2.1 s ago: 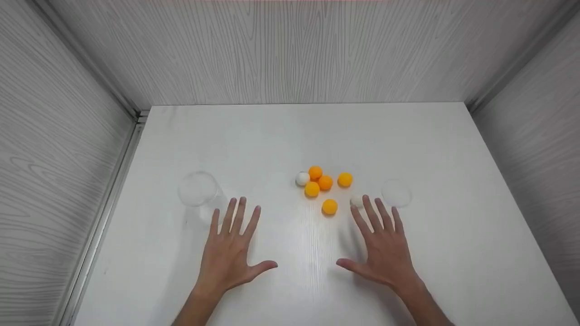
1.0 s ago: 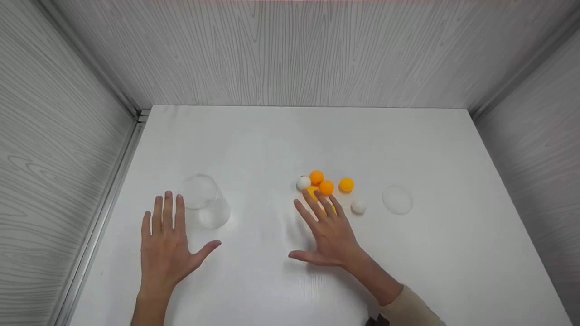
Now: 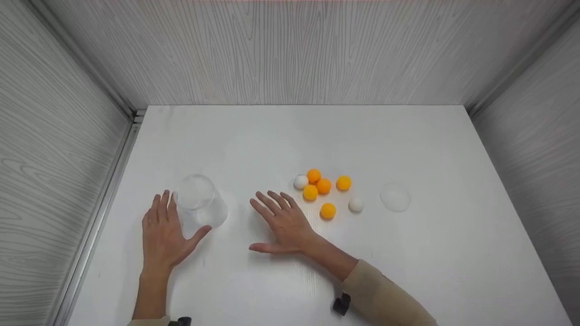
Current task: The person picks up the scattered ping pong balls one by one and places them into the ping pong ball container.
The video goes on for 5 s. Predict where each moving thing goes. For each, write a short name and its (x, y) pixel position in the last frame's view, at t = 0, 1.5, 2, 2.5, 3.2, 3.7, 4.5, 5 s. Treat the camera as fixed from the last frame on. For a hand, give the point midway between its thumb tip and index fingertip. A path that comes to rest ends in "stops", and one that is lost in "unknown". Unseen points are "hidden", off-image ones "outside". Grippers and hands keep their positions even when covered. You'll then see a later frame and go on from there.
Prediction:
clear plastic container: (201, 201) (210, 201) (218, 202) (224, 203) (232, 205) (239, 206) (246, 206) (251, 207)
left hand: (188, 207) (200, 200) (209, 200) (214, 200) (221, 200) (229, 202) (236, 204) (241, 206)
right hand: (248, 218) (233, 210) (234, 207) (236, 204) (243, 205) (249, 205) (255, 207) (261, 208)

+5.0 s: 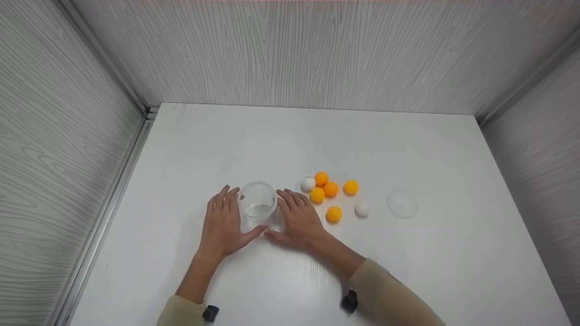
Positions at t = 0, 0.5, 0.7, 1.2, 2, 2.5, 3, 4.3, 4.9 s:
right hand: (267, 208) (270, 210) (273, 211) (288, 209) (328, 201) (348, 200) (358, 200) stops

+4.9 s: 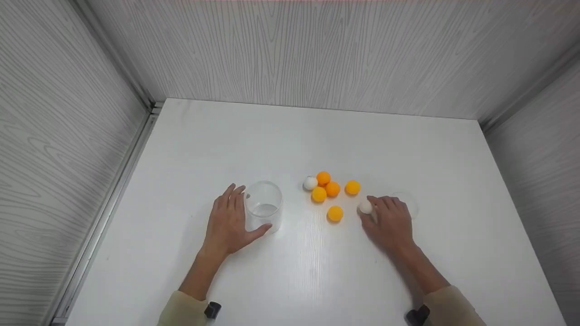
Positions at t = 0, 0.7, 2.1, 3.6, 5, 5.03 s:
white ping pong ball: (364, 207) (362, 199) (346, 186) (318, 181) (279, 187) (278, 187)
right hand: (361, 201) (360, 195) (342, 180) (315, 175) (275, 181) (275, 182)

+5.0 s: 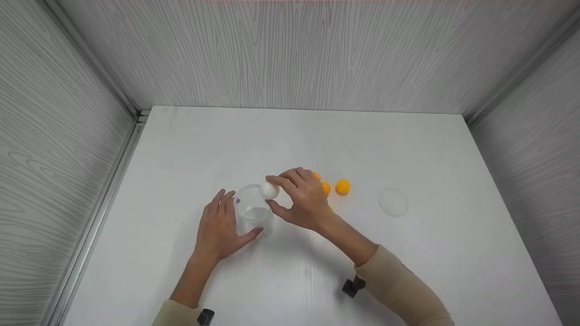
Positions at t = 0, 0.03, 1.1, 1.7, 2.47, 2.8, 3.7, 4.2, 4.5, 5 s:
white ping pong ball: (269, 190) (268, 190) (253, 195) (253, 195) (251, 215) stops
right hand: (265, 184) (264, 185) (249, 191) (248, 191) (249, 193) (254, 193) (291, 182) (303, 188) (306, 193) (311, 197)

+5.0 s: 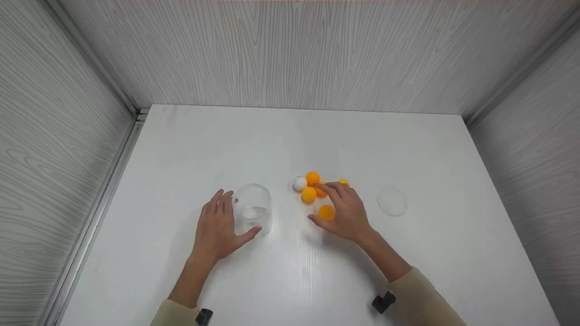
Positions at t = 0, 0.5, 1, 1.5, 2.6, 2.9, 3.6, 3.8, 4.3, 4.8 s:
right hand: (309, 196) (317, 202) (320, 205) (321, 206) (321, 207) (321, 207) (319, 206) (319, 205) (319, 202) (318, 198)

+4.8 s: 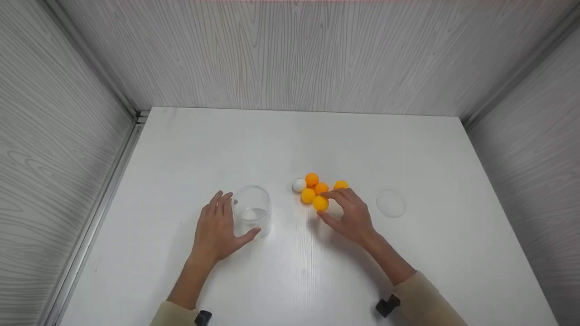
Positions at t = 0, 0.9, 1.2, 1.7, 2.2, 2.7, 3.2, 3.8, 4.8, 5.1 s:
orange ping pong ball: (321, 204) (319, 196) (318, 193) (312, 190) (302, 190) (289, 194) (275, 193) (261, 196) (250, 196) (249, 198)
right hand: (317, 199) (314, 191) (314, 189) (308, 187) (298, 186) (285, 189) (271, 188) (256, 191) (246, 193) (244, 194)

